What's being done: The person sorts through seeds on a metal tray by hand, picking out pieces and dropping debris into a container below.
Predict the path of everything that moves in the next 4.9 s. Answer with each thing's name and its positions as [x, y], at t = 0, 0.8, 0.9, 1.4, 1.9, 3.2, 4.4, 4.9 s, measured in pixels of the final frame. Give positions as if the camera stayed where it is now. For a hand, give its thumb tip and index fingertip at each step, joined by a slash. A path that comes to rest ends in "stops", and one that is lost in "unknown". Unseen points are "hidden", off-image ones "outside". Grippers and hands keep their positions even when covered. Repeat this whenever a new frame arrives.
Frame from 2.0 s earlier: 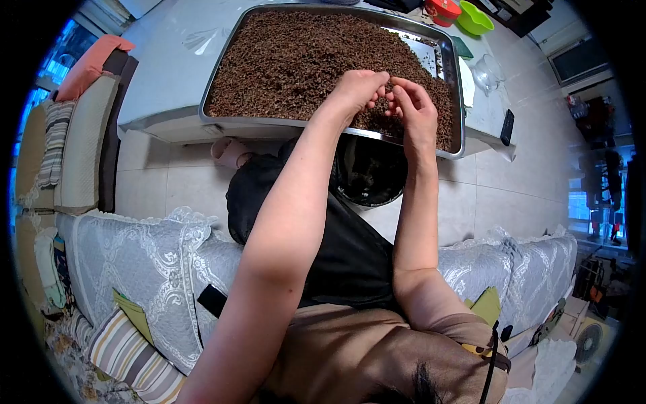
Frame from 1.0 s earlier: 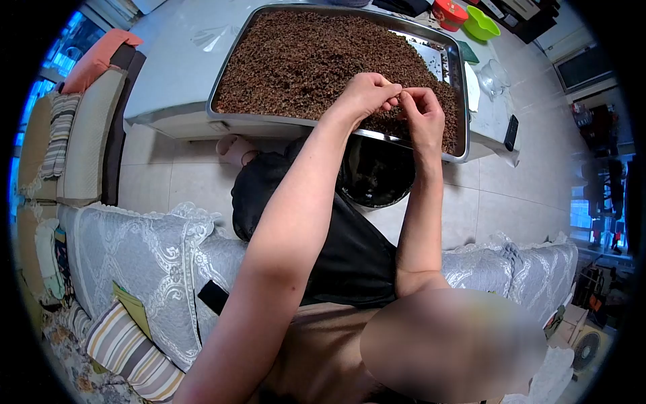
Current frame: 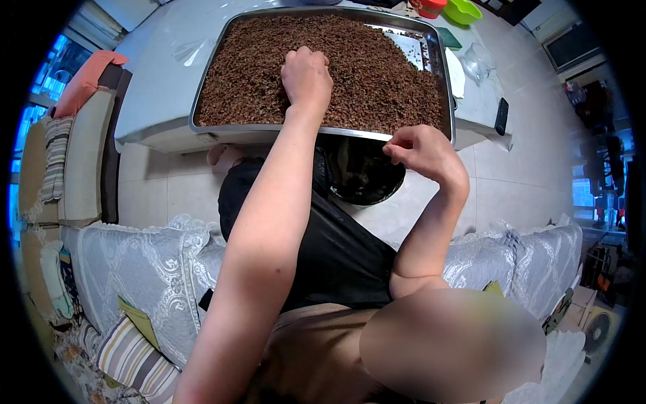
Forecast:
left hand: [323, 66]/[323, 62] [299, 73]/[298, 61] [294, 73]/[293, 61] [364, 70]/[344, 62] [358, 75]/[359, 82] [370, 84]/[374, 93] [359, 75]/[364, 79] [344, 60]/[345, 62]
right hand: [389, 150]/[395, 151] [341, 71]/[343, 67] [352, 76]/[354, 74] [368, 80]/[369, 82] [365, 86]/[366, 87] [374, 84]/[373, 86] [388, 80]/[380, 83] [382, 95]/[381, 97]

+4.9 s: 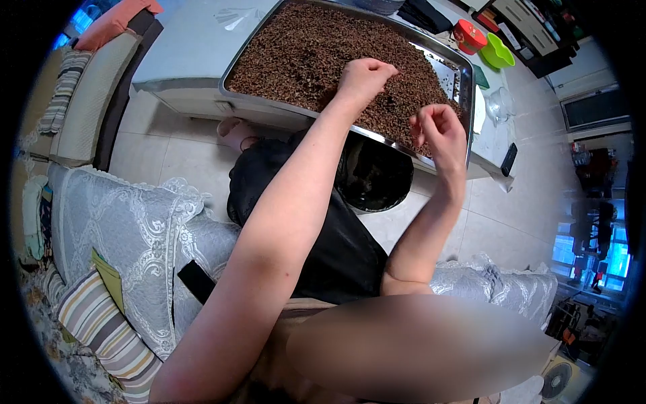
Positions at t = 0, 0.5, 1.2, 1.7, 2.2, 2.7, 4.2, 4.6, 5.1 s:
small handful of brown seeds: hidden hidden hidden hidden hidden hidden [389, 94] [402, 107] [396, 108]
left hand: [394, 70]/[393, 72] [358, 62]/[358, 51] [415, 94]/[411, 97] [402, 88]/[399, 83] [411, 92]/[411, 97] [417, 100]/[415, 101] [395, 84]/[412, 84] [414, 98]/[422, 96] [412, 96]/[419, 102]
right hand: [422, 112]/[420, 114] [414, 137]/[414, 137] [422, 100]/[421, 95] [421, 102]/[420, 97] [417, 99]/[420, 95] [417, 99]/[421, 98] [434, 110]/[426, 111] [425, 100]/[416, 98] [435, 104]/[429, 104]

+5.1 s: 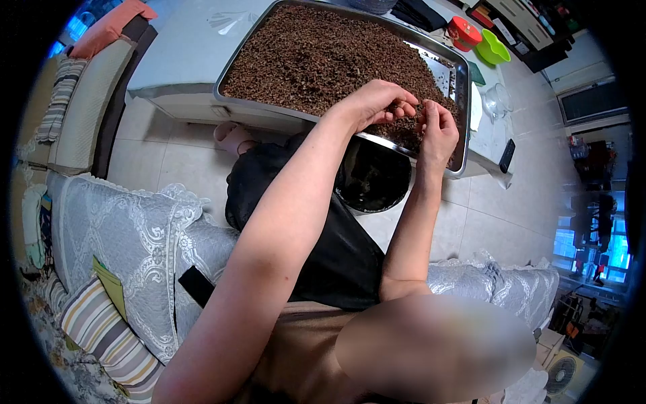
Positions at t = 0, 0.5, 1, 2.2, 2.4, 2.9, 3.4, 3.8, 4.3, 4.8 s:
small handful of brown seeds: [392, 108] [381, 96] [390, 106] [383, 100] [381, 95] [389, 106] [389, 109] [388, 111] [378, 97] [390, 96]
left hand: [407, 96]/[414, 102] [383, 73]/[398, 80] [384, 76]/[407, 94] [389, 82]/[398, 85] [376, 75]/[394, 79] [388, 83]/[408, 93] [407, 91]/[410, 99] [407, 102]/[404, 107] [377, 79]/[388, 83] [383, 75]/[409, 80]
right hand: [431, 103]/[424, 103] [414, 118]/[411, 123] [402, 109]/[406, 101] [433, 103]/[427, 103] [419, 121]/[419, 120] [411, 105]/[417, 99] [416, 106]/[417, 102] [413, 111]/[415, 110] [414, 129]/[413, 128] [409, 111]/[412, 102]

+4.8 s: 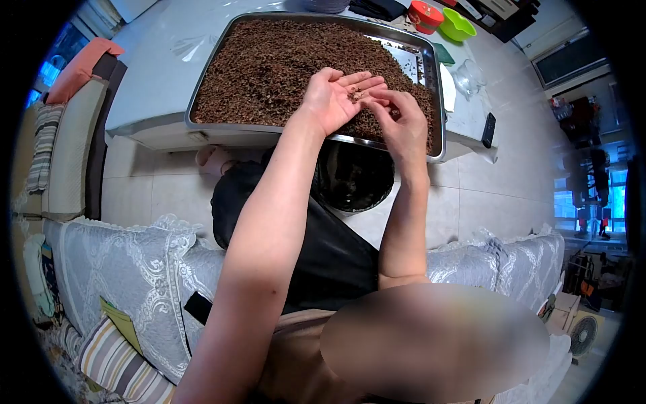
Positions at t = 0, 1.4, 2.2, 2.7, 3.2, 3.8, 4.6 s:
small handful of brown seeds: [354, 94] [353, 100] [357, 102] [361, 103] [354, 98] [348, 94] [341, 89]
left hand: [343, 75]/[371, 74] [350, 78]/[370, 84] [346, 70]/[376, 82] [359, 85]/[376, 87] [360, 90]/[368, 83] [340, 66]/[343, 72] [325, 72]/[353, 75]
right hand: [374, 105]/[375, 96] [390, 93]/[386, 94] [366, 106]/[367, 99] [385, 95]/[384, 96] [388, 95]/[387, 101] [393, 98]/[393, 90] [383, 94]/[382, 90]

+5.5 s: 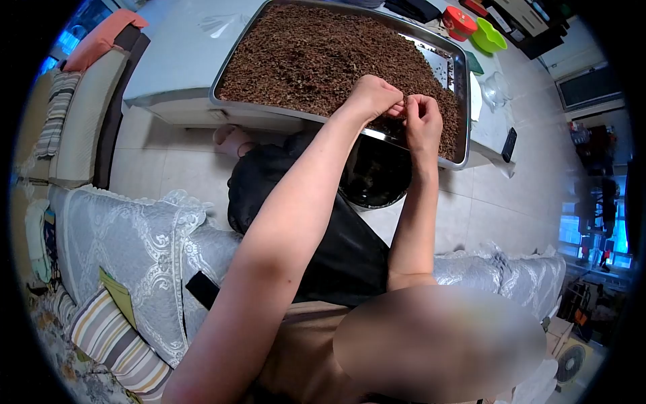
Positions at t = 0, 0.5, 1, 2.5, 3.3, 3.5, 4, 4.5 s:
left hand: [403, 94]/[403, 98] [396, 83]/[406, 75] [353, 75]/[345, 77] [396, 94]/[390, 88] [400, 96]/[398, 92] [399, 93]/[397, 91] [408, 91]/[408, 86] [407, 92]/[408, 96]
right hand: [408, 99]/[410, 100] [412, 103]/[413, 104] [410, 161]/[409, 158] [420, 95]/[418, 95] [408, 100]/[408, 99] [412, 99]/[412, 101] [411, 95]/[411, 91] [411, 97]/[412, 91]

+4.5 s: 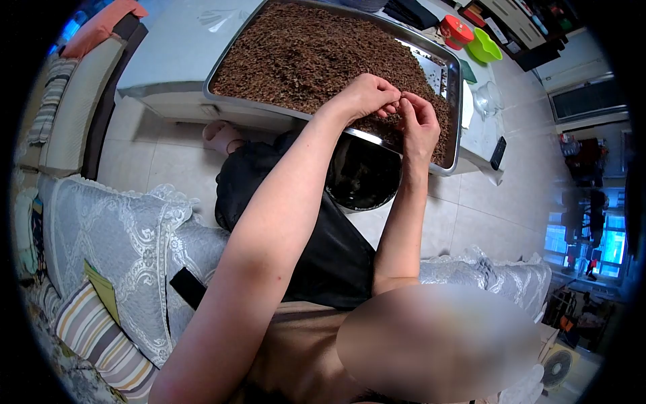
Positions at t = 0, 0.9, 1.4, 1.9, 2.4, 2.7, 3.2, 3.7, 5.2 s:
left hand: [401, 96]/[401, 100] [395, 98]/[395, 107] [380, 91]/[386, 94] [375, 81]/[390, 73] [330, 48]/[332, 44] [342, 55]/[344, 52] [399, 104]/[400, 101] [398, 93]/[397, 102] [404, 93]/[404, 98]
right hand: [404, 101]/[405, 95] [397, 104]/[402, 101] [412, 103]/[406, 108] [417, 112]/[409, 116] [403, 142]/[402, 142] [379, 123]/[382, 119] [405, 104]/[403, 100] [410, 102]/[407, 100] [410, 99]/[408, 96]

